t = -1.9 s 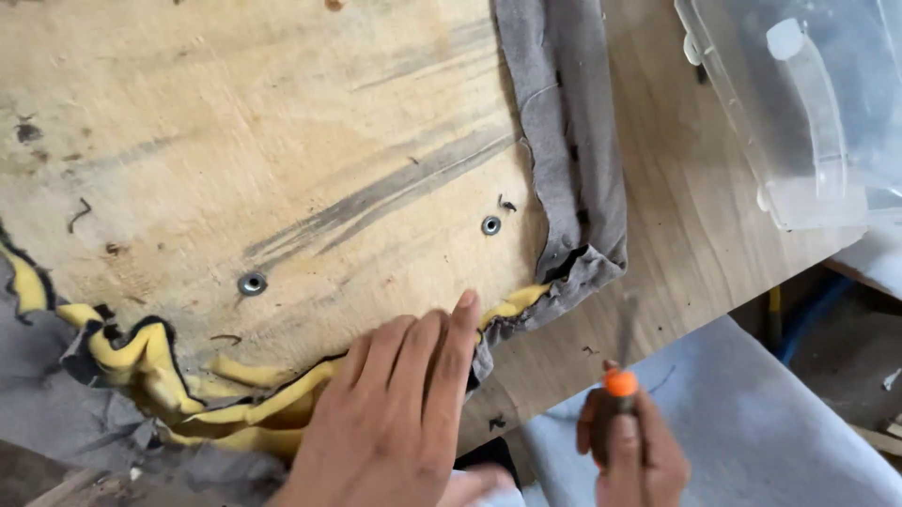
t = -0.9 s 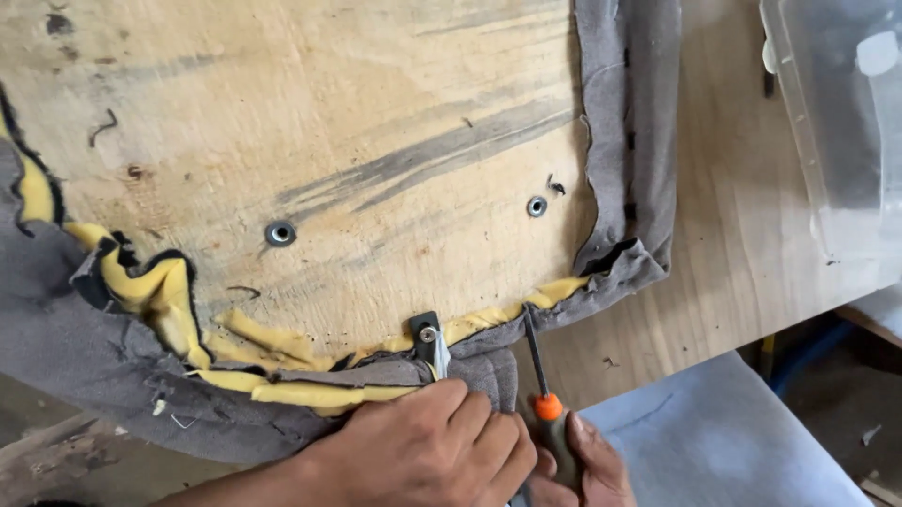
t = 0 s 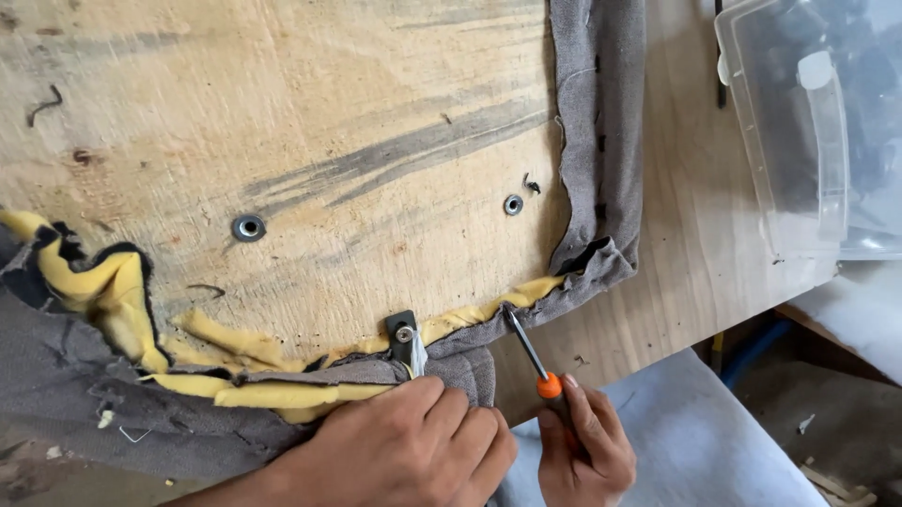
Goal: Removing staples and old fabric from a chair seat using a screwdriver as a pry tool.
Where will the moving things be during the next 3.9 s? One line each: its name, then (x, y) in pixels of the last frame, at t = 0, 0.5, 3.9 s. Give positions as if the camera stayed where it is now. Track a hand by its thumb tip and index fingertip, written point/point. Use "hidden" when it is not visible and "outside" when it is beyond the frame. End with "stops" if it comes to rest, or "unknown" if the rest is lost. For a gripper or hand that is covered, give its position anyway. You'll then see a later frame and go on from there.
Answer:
screwdriver with orange and grey handle: (550, 387) (556, 402) (500, 433)
grey fabric seat cover with yellow foam lining: (63, 366) (70, 381) outside
left hand: (491, 414)/(461, 450) (493, 424)/(470, 437) outside/(427, 294)
right hand: (547, 404)/(569, 383) (583, 398)/(553, 414) (519, 453)/(500, 418)

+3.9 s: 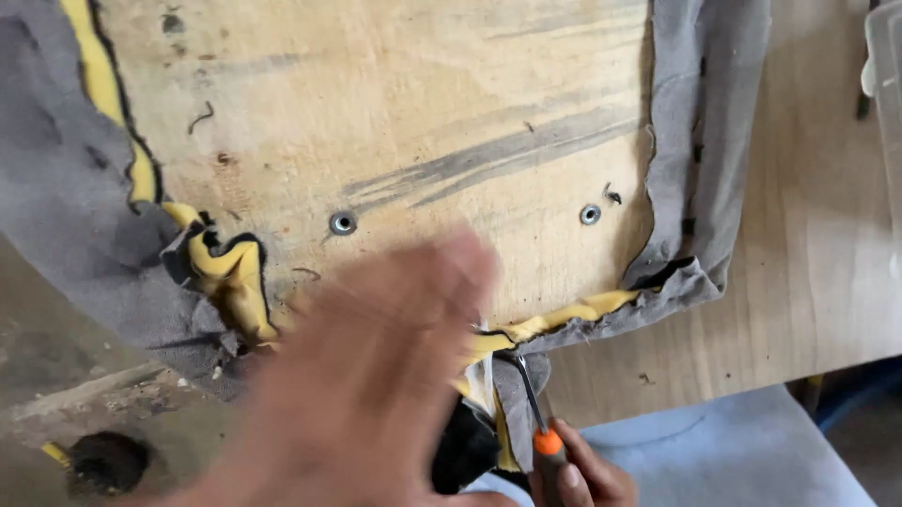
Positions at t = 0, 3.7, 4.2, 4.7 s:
screwdriver with orange and grey handle: (547, 442) (485, 432) (489, 435) (482, 432)
grey fabric seat cover with yellow foam lining: (113, 253) (113, 253) (105, 271) (125, 296)
right hand: (564, 466)/(549, 427) (512, 465)/(475, 424) (507, 475)/(474, 433) (491, 435)/(456, 477)

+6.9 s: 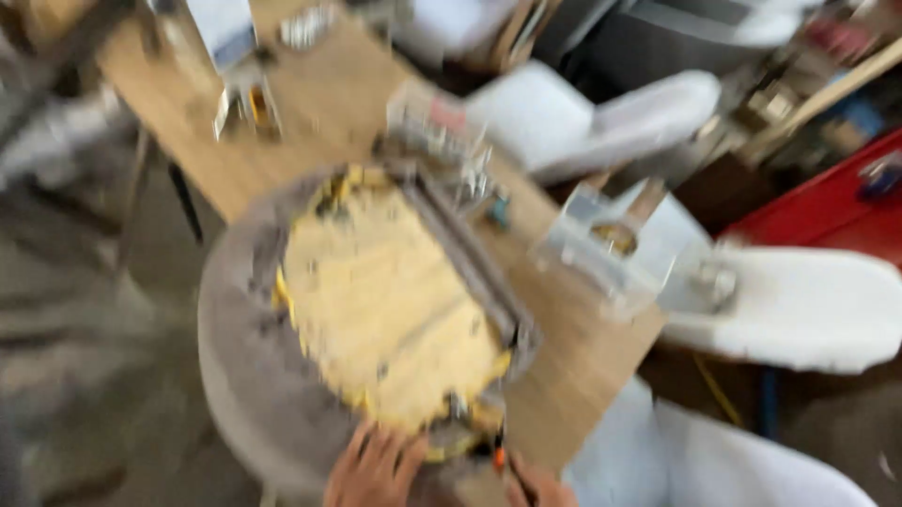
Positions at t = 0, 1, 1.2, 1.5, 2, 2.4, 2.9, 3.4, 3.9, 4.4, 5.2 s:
screwdriver with orange and grey handle: (500, 458) (492, 471) (496, 476) (497, 470) (494, 446) (489, 440) (486, 436) (500, 438) (486, 429) (487, 466) (476, 482)
grey fabric seat cover with yellow foam lining: (261, 387) (272, 412) (270, 413) (275, 416) (287, 417) (293, 425) stops
left hand: (418, 446)/(420, 435) (424, 424)/(413, 448) (424, 428)/(410, 454) (416, 432)/(422, 437) (421, 434)/(416, 444) (410, 429)/(407, 455) (408, 435)/(405, 464) (406, 434)/(405, 462) (405, 437)/(405, 467) (418, 441)/(412, 471) (413, 448)/(408, 475)
right hand: (506, 473)/(507, 448) (499, 481)/(491, 492) (508, 473)/outside (517, 481)/(498, 490) (511, 467)/(498, 435) (507, 457)/(489, 428) (503, 450)/(485, 421) (515, 451)/(505, 424) (504, 442)/(487, 414) (490, 490)/(486, 453) (470, 496)/(472, 505)

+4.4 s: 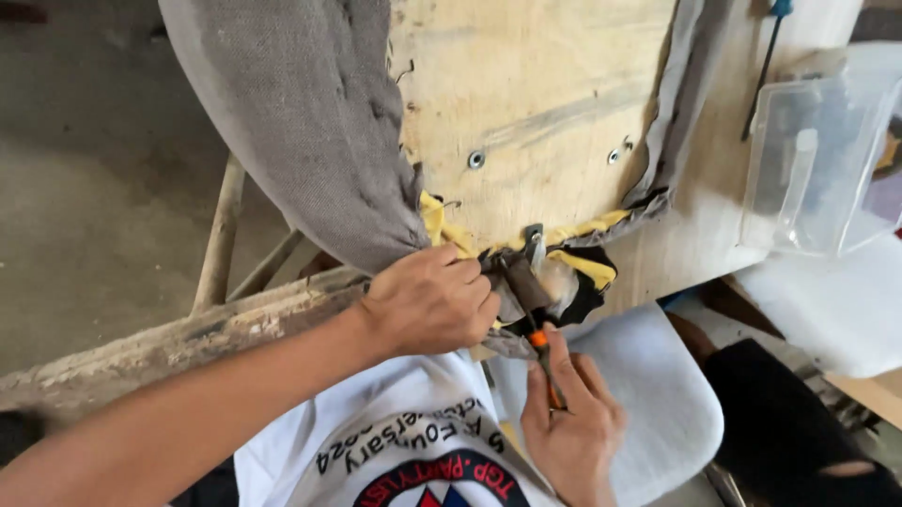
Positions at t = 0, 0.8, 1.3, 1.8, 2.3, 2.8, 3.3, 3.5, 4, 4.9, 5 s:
screwdriver with orange and grey handle: (538, 339) (502, 323) (569, 349) (558, 337) (548, 341) (509, 341) (496, 328) (519, 328) (550, 339) (540, 345) (541, 348)
grey fabric seat cover with yellow foam lining: (324, 155) (329, 165) (346, 175) (359, 178) (342, 170) (365, 185) (348, 193) (368, 191) (381, 181) (357, 169) (354, 173)
left hand: (487, 289)/(463, 315) (472, 284)/(453, 311) (501, 279)/(490, 289) (514, 300)/(484, 307) (505, 300)/(473, 327) (510, 297)/(474, 328) (513, 310)/(483, 316) (504, 297)/(492, 299) (512, 307)/(472, 319) (494, 283)/(468, 314) (493, 284)/(468, 314)
right hand: (528, 362)/(546, 328) (490, 333)/(486, 337) (582, 367)/(564, 341) (568, 359)/(573, 319) (550, 366)/(559, 325) (506, 359)/(519, 328) (514, 324)/(495, 322) (529, 337)/(512, 335) (554, 363)/(560, 324) (542, 368)/(550, 333) (544, 368)/(551, 333)

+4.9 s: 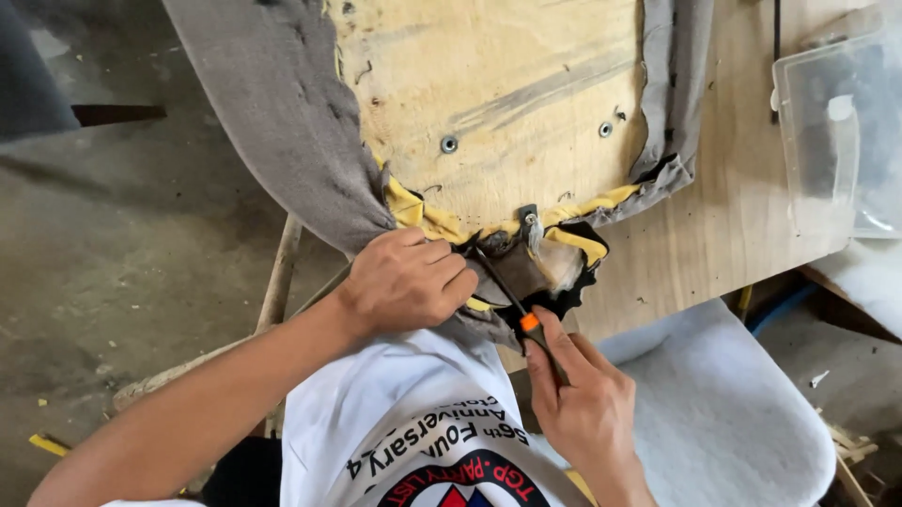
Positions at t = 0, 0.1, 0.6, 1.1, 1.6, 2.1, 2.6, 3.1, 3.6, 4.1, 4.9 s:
screwdriver with orange and grey handle: (530, 323) (531, 326) (512, 319) (519, 325) (514, 315) (533, 318) (532, 318) (533, 316) (538, 339) (507, 337) (502, 328)
grey fabric seat cover with yellow foam lining: (296, 148) (293, 151) (299, 144) (299, 142) (290, 140) (294, 134) (285, 124) (293, 122) (286, 121) (271, 131) (274, 121)
left hand: (464, 257)/(444, 290) (464, 258)/(444, 290) (466, 256)/(445, 287) (471, 273)/(450, 283) (476, 261)/(478, 253) (481, 256)/(482, 248) (485, 254)/(483, 242) (433, 300)/(488, 241) (440, 280)/(425, 286) (434, 277)/(396, 294) (429, 259)/(405, 287)
right hand: (534, 347)/(539, 310) (535, 347)/(540, 309) (515, 337)/(524, 312) (519, 337)/(526, 314) (515, 329)/(523, 311) (531, 329)/(539, 305) (532, 328)/(540, 304) (536, 333)/(536, 303) (546, 361)/(547, 318) (515, 363)/(515, 312) (509, 359)/(513, 305)

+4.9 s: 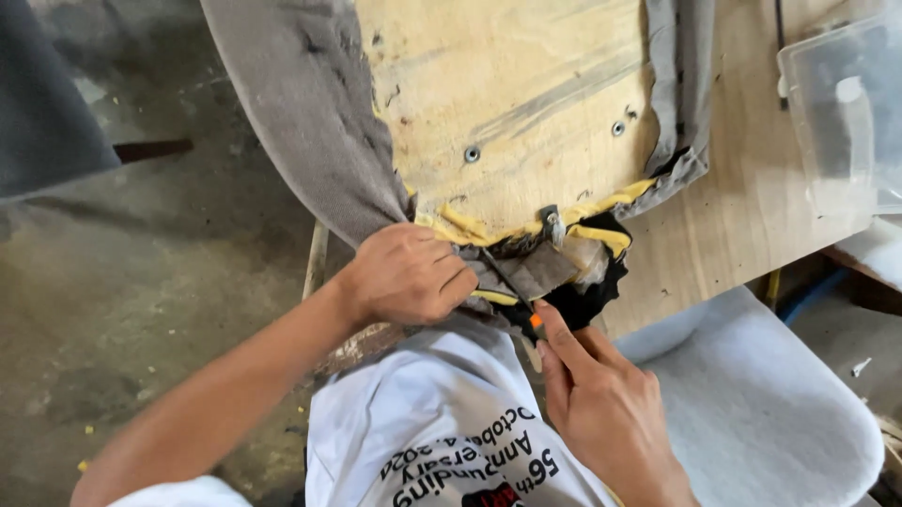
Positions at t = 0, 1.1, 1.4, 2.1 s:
screwdriver with orange and grey handle: (537, 321) (544, 317) (523, 326) (506, 318)
left hand: (464, 259)/(443, 287) (473, 267)/(449, 282) (470, 270)/(449, 290) (476, 279)/(452, 280)
right hand: (545, 350)/(546, 298) (555, 346)/(547, 293) (523, 350)/(527, 313) (512, 330)/(513, 308)

